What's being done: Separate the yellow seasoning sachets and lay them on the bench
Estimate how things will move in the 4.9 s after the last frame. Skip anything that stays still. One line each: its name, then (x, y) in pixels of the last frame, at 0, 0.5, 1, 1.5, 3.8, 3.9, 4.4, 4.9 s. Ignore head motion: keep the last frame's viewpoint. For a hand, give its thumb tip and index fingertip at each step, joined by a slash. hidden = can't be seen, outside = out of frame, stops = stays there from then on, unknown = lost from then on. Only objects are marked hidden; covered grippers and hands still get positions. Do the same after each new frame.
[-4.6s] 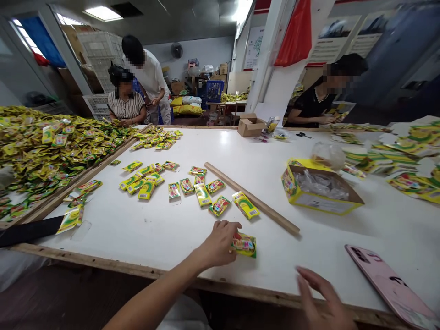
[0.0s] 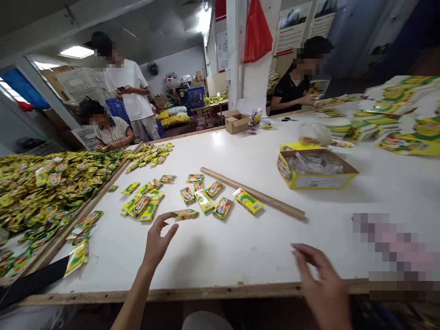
yellow-green seasoning sachet: (186, 215) (230, 261) (225, 265) (225, 265) hidden hidden hidden hidden
yellow-green seasoning sachet: (223, 208) (223, 208) (223, 208) (223, 208) (225, 209) (225, 220) (228, 258) (225, 265)
left hand: (177, 224)/(175, 215) (220, 247)/(217, 234) (219, 248)/(221, 250) (219, 247)/(221, 245) (226, 220)/(223, 207) (225, 230)/(223, 216) (224, 251)/(221, 240) (220, 250)/(220, 242)

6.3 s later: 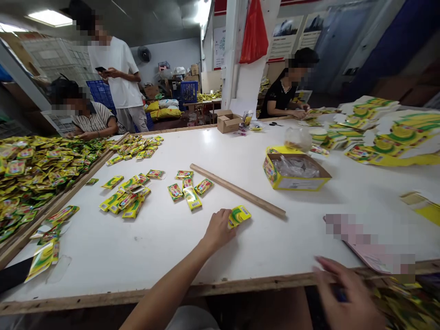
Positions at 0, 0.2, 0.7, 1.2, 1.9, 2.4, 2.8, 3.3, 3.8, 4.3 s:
yellow-green seasoning sachet: (239, 216) (239, 247) (218, 257) (212, 263) (243, 253) hidden hidden hidden hidden hidden
yellow-green seasoning sachet: hidden hidden hidden hidden hidden hidden (175, 208) (191, 215) (218, 249) (216, 259)
yellow-green seasoning sachet: hidden hidden hidden hidden hidden hidden (158, 220) (164, 227) stops
yellow-green seasoning sachet: hidden hidden hidden hidden hidden hidden (151, 228) (157, 237) stops
yellow-green seasoning sachet: hidden hidden hidden hidden hidden hidden (144, 206) (156, 210) stops
left hand: (236, 228)/(236, 213) (230, 242)/(230, 231) (216, 248)/(217, 243) (213, 248)/(217, 246) (207, 245)/(208, 234) (130, 187)/(122, 184) (167, 206)/(165, 200) (187, 225)/(195, 212) (213, 249)/(208, 237) (210, 251)/(212, 244)
right hand: (303, 266)/(302, 255) (236, 251)/(232, 237) (229, 246)/(226, 245) (222, 248)/(218, 244) (254, 252)/(252, 246) unknown

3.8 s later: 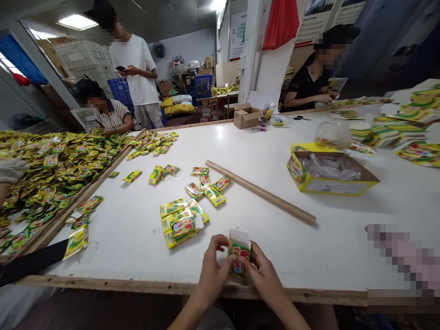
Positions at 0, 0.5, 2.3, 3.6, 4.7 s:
yellow-green seasoning sachet: (239, 253) (236, 264) hidden hidden hidden
yellow-green seasoning sachet: (186, 225) (186, 225) (219, 236) (242, 265) hidden
left hand: (233, 253)/(228, 240) (230, 255)/(232, 247) (225, 244)/(211, 224) (241, 247)/(243, 247) (185, 232)/(185, 225)
right hand: (241, 253)/(240, 240) (242, 250)/(237, 248) (279, 264)/(280, 251) (246, 246)/(245, 247) (314, 266)/(315, 260)

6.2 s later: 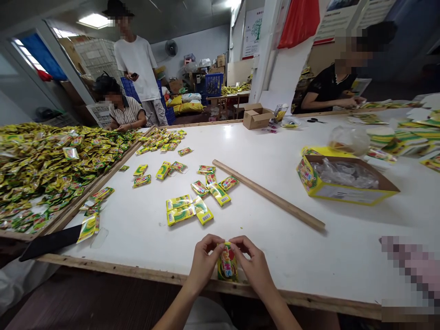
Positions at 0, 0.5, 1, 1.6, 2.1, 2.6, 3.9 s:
yellow-green seasoning sachet: (181, 214) (183, 212) (202, 232) (226, 261) (226, 262) (226, 262) hidden
yellow-green seasoning sachet: (179, 202) (179, 202) (179, 202) (179, 202) (179, 202) (179, 202) (220, 242)
left hand: (225, 244)/(226, 244) (191, 223)/(189, 209) (198, 225)/(193, 215) (226, 248)/(224, 238) (225, 241)/(225, 241) (223, 241)/(224, 242) (217, 231)/(209, 219)

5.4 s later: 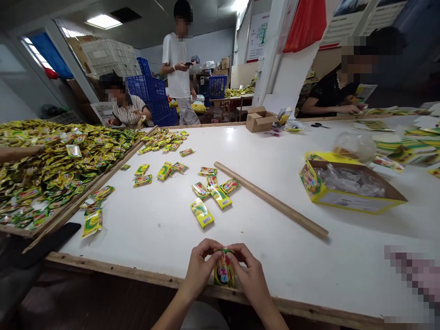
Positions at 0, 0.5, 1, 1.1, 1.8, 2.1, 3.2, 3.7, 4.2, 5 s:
yellow-green seasoning sachet: (202, 214) (201, 210) (202, 220) (213, 233) (231, 264) (228, 267) (227, 270) hidden hidden hidden
long wooden stick: (269, 199) (269, 199) (269, 199) (269, 199) (269, 199) (269, 199) (269, 199) (269, 199) (257, 189) (226, 168)
left hand: (223, 251)/(224, 250) (212, 213)/(205, 204) (205, 223)/(203, 217) (211, 224)/(209, 222) (229, 255)/(225, 238) (227, 252)/(226, 249) (226, 253)/(228, 253) (187, 235)/(189, 232) (176, 238)/(179, 229) (177, 237)/(181, 227)

